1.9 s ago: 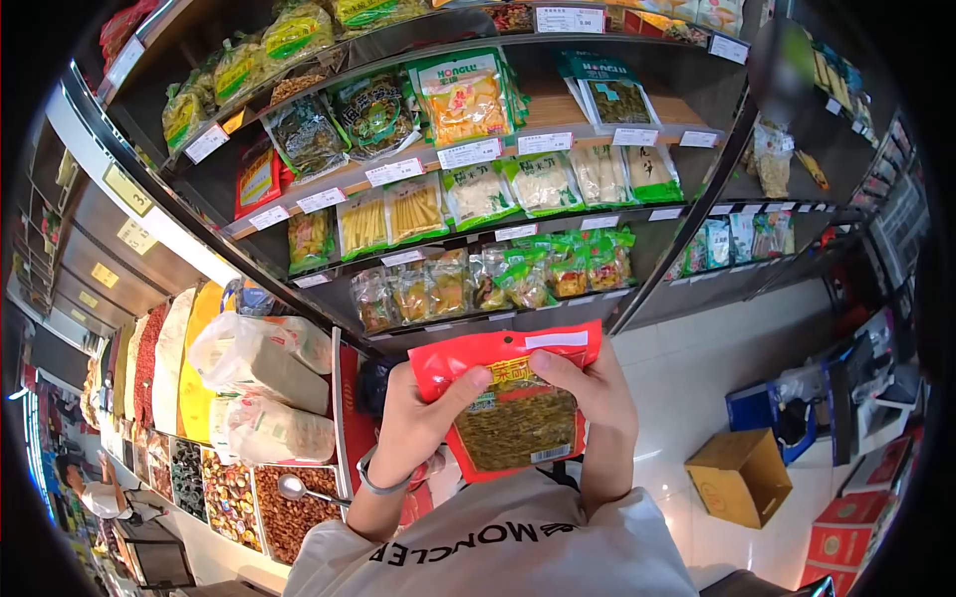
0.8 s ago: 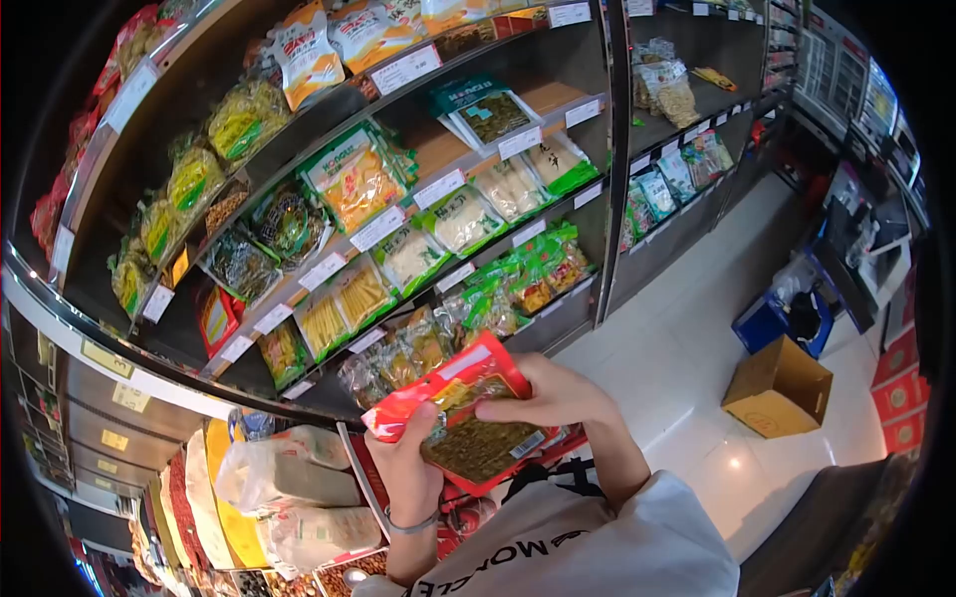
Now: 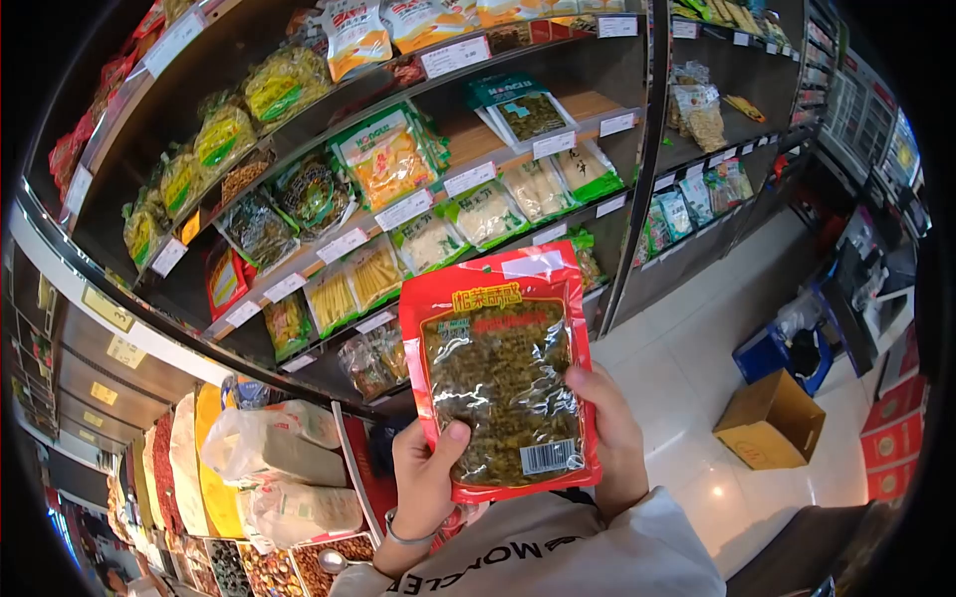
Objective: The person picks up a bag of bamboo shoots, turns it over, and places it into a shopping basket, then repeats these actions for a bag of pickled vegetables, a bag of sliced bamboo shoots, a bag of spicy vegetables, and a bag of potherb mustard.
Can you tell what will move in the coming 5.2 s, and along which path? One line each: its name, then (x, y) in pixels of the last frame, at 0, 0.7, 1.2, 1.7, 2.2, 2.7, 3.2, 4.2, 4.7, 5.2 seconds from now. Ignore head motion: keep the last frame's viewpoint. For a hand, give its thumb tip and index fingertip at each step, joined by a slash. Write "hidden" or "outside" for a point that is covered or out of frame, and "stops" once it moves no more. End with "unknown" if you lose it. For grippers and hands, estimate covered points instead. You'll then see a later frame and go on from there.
red pickled vegetable bag: (500, 376) (470, 392) (492, 382) (425, 414) (412, 372) (323, 384) (232, 304) (223, 284) stops
left hand: (458, 425)/(468, 422) (442, 379)/(513, 358) (463, 456)/(493, 420) (469, 454)/(460, 468) (424, 412)/(436, 401) (315, 418)/(321, 408) (203, 339)/(203, 335) (465, 439)/(465, 421) (501, 517)/(493, 507) (534, 524)/(508, 511)
right hand: (574, 369)/(538, 358) (505, 390)/(486, 359) (523, 352)/(506, 343) (520, 356)/(489, 385) (487, 372)/(450, 376) (344, 391)/(339, 372) (229, 318)/(229, 307) (284, 499)/(278, 499) (397, 531)/(384, 535) (460, 531)/(452, 533)

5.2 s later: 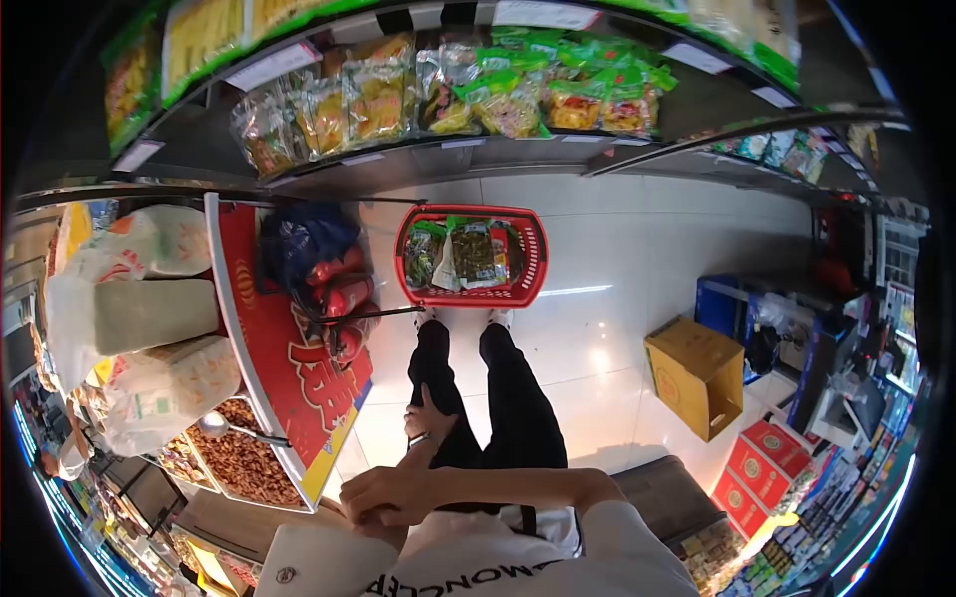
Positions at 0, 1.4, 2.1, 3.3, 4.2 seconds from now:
red pickled vegetable bag: (500, 254) (500, 254) (498, 252) (426, 303) (109, 564)
left hand: (456, 417)/(426, 385) (438, 390)/(407, 383) (435, 383)/(406, 381) (370, 343)/(409, 326) unknown
right hand: (386, 521)/(373, 518) (489, 275)/(490, 279) (490, 290)/(496, 291) (448, 348)/(447, 340) outside

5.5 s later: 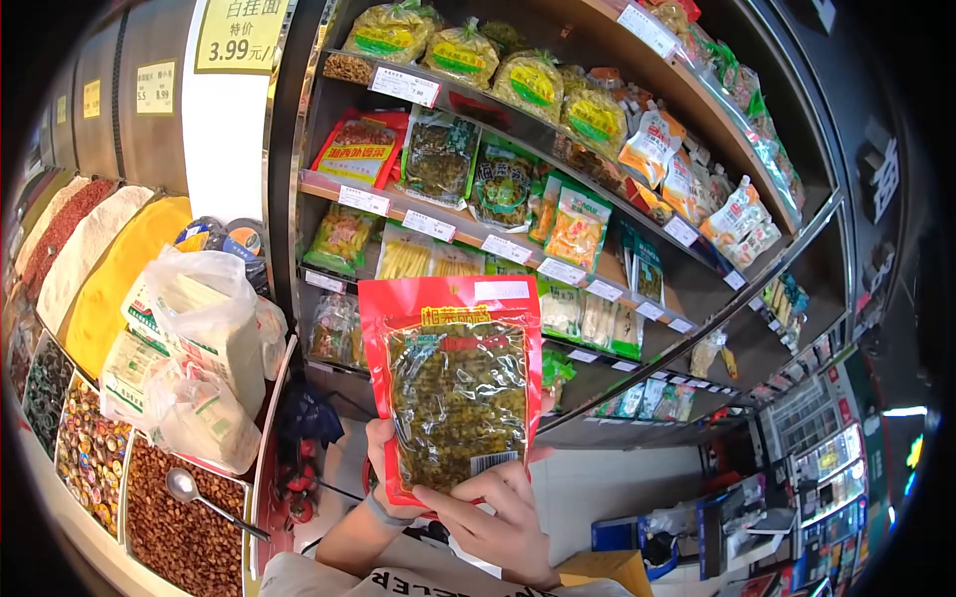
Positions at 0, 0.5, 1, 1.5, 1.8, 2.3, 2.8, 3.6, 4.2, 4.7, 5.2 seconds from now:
red pickled vegetable bag: (454, 388) (444, 388) (547, 394) (525, 396) (504, 402) (515, 443) (515, 432) (523, 423) (584, 371) (535, 344) (433, 268)
left hand: (381, 409)/(491, 354) (363, 407)/(470, 357) (483, 470)/(486, 401) (490, 451)/(439, 351) (469, 451)/(420, 346) (460, 456)/(474, 382) (453, 486)/(445, 381) (512, 433)/(561, 444) (588, 391)/(547, 346) (536, 363)/(497, 332) (415, 280)/(390, 246)
right hand: (448, 511)/(426, 484) (430, 499)/(430, 465) (544, 496)/(536, 442) (575, 485)/(554, 433) (623, 495)/(562, 437) (561, 516)/(553, 460) (533, 545)/(569, 495) (492, 506)/(503, 487) (588, 429)/(591, 392) (578, 366)/(562, 352) (482, 291)/(471, 271)

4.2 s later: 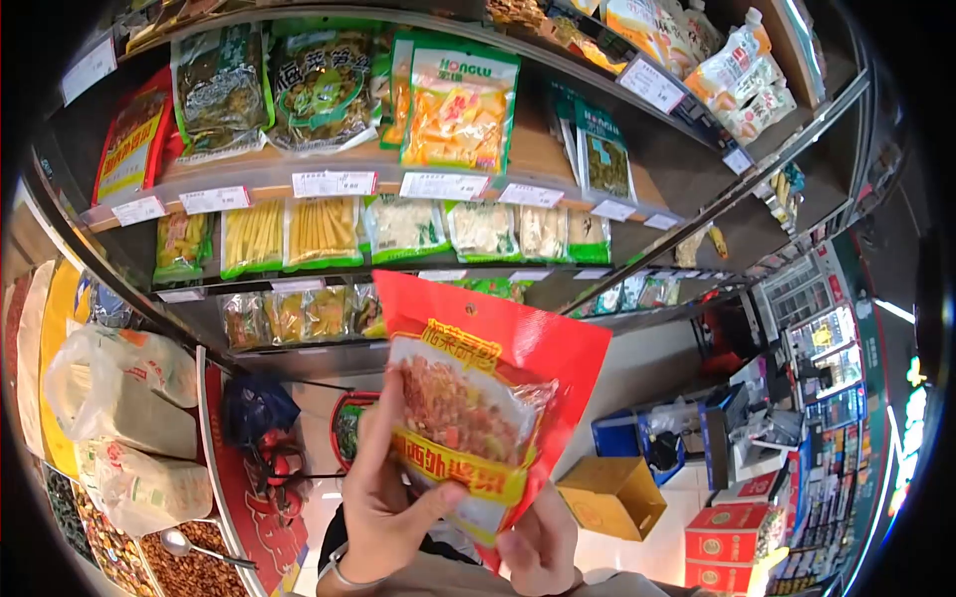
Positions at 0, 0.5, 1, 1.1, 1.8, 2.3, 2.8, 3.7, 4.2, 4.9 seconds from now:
red pickled vegetable bag: (475, 410) (349, 396) (129, 346) (104, 309) (131, 127) (128, 139) stops
green-topped bamboo shoot bag: hidden hidden hidden hidden hidden hidden (393, 429) (393, 429) (394, 426) (432, 438)
left hand: (464, 490)/(390, 383) (322, 488)/(269, 407) (93, 428)/(74, 363) (67, 384)/(46, 326) (119, 150)/(110, 116) (165, 347)/(148, 311) (352, 516)/(352, 503) (359, 529)/(326, 509) (354, 520)/(324, 508) (353, 514)/(334, 504)
right hand: (472, 547)/(479, 473) (435, 446)/(415, 395) (170, 394)/(169, 335) (128, 341)/(133, 291) (126, 147)/(144, 114) (153, 315)/(141, 286) (401, 497)/(398, 489) (413, 460)/(414, 464) (394, 445)/(389, 448) (433, 450)/(430, 449)

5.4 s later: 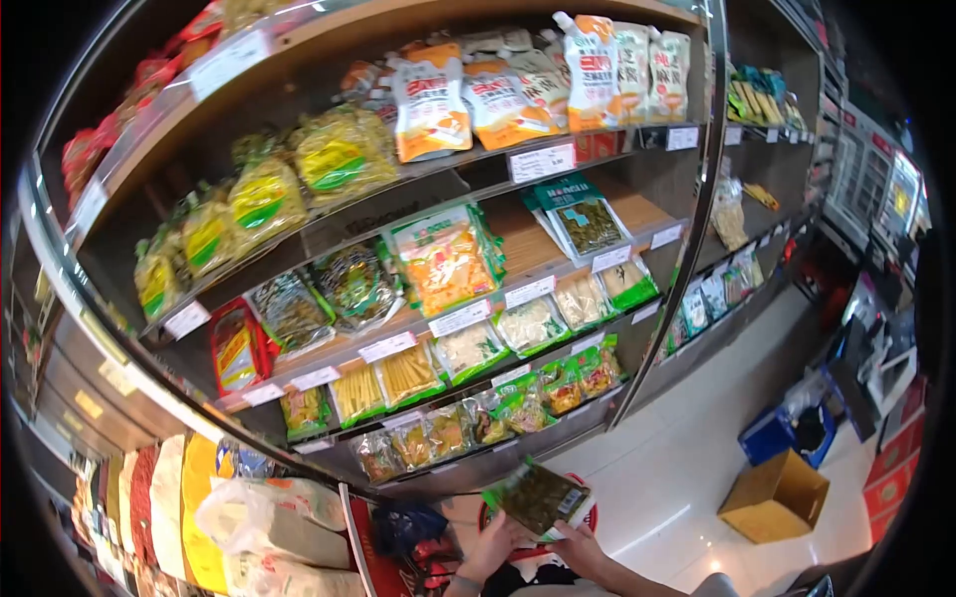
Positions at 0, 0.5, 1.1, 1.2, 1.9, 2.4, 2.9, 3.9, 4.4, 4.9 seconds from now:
green-topped bamboo shoot bag: (536, 498) (447, 478) (506, 513) (480, 539) (409, 533) (420, 547) (403, 567) (394, 554) (354, 486) (349, 287)
left hand: (500, 512)/(521, 510) (429, 512)/(427, 485) (404, 574)/(371, 498) outside/(403, 513) outside/(401, 548) outside/(386, 544) (380, 568)/(405, 529) (343, 563)/(340, 536) (358, 508)/(327, 458) (342, 292)/(317, 268)
right hand: (557, 526)/(551, 517) (521, 547)/(516, 510) outside/(499, 574) outside/(471, 592) outside/(499, 547) outside/(477, 560) outside outside/(504, 518) (396, 502)/(403, 451) (370, 286)/(378, 274)

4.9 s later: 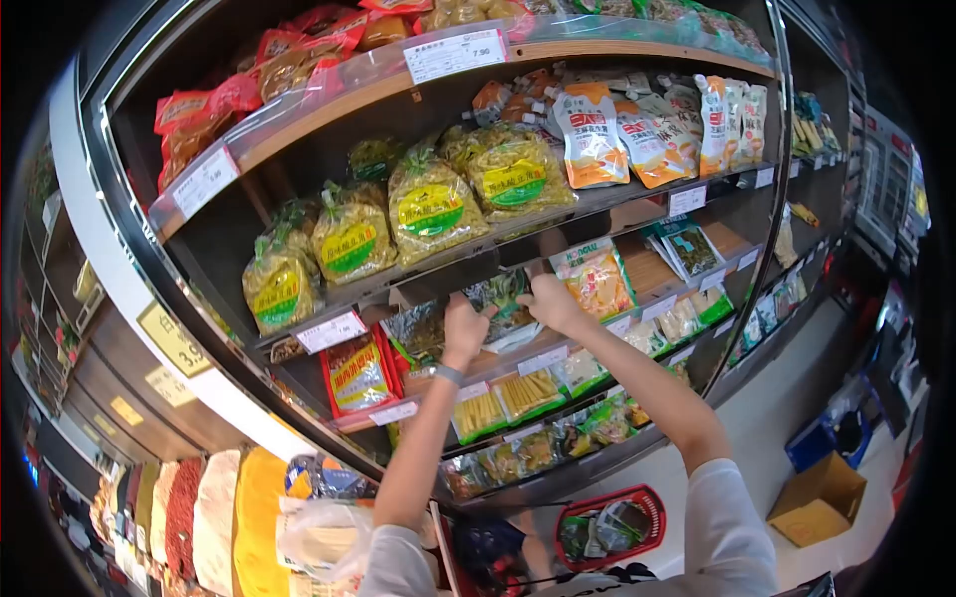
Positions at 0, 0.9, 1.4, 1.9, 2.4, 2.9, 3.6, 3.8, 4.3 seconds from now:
white and green potherb mustard bag: (629, 518) (629, 518) (629, 518) (629, 518) (629, 518) (628, 514) (672, 542) (674, 536) (675, 479)
left hand: (495, 308)/(464, 283) (610, 587)/(616, 576) outside outside outside outside (632, 587)/(636, 586) (657, 551)/(665, 545) (696, 519)/(682, 503)
right hand: (522, 303)/(527, 291) (666, 547)/(660, 542) (661, 578)/(656, 576) (642, 541)/(643, 538) (639, 531)/(643, 521) (645, 529)/(648, 526) (680, 554)/(686, 561) (703, 550)/(711, 557) (723, 521)/(714, 516)

